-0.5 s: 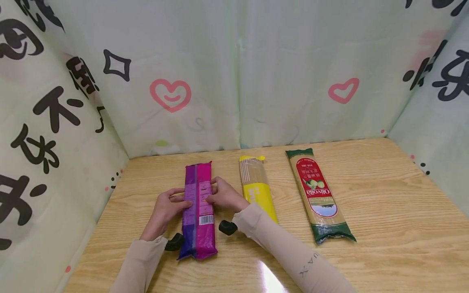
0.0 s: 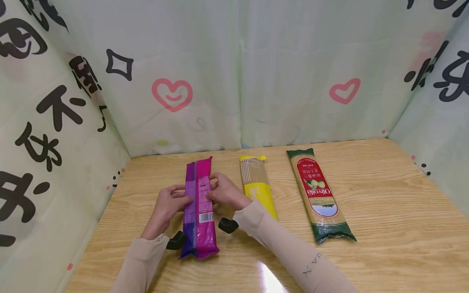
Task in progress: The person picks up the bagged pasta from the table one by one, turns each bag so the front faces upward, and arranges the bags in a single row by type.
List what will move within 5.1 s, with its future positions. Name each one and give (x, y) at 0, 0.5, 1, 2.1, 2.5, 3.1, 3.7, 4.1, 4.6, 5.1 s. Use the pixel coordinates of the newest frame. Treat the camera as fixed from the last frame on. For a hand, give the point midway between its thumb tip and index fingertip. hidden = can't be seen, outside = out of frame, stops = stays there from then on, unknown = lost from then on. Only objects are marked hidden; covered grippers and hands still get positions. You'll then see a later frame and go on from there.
purple bag of spaghetti: (199, 209) (199, 207) (200, 204) (197, 198) (201, 199) (206, 196) (207, 195) (208, 198) stops
left hand: (198, 190) (201, 187) (207, 187) (199, 187) (202, 187) (207, 185) (207, 184) (213, 188) (215, 191) (209, 189)
right hand: (213, 186) (213, 183) (211, 180) (214, 176) (213, 175) (216, 173) stops

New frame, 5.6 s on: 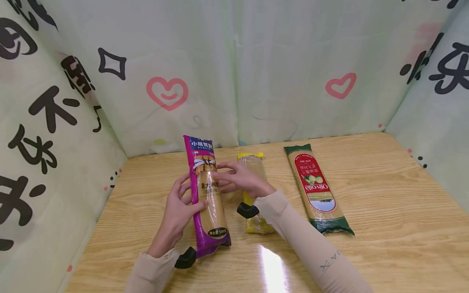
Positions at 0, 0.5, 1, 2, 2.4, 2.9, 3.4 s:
right hand: (222, 169) (224, 168) (223, 168) (224, 170) (224, 173) (224, 179) (226, 181)

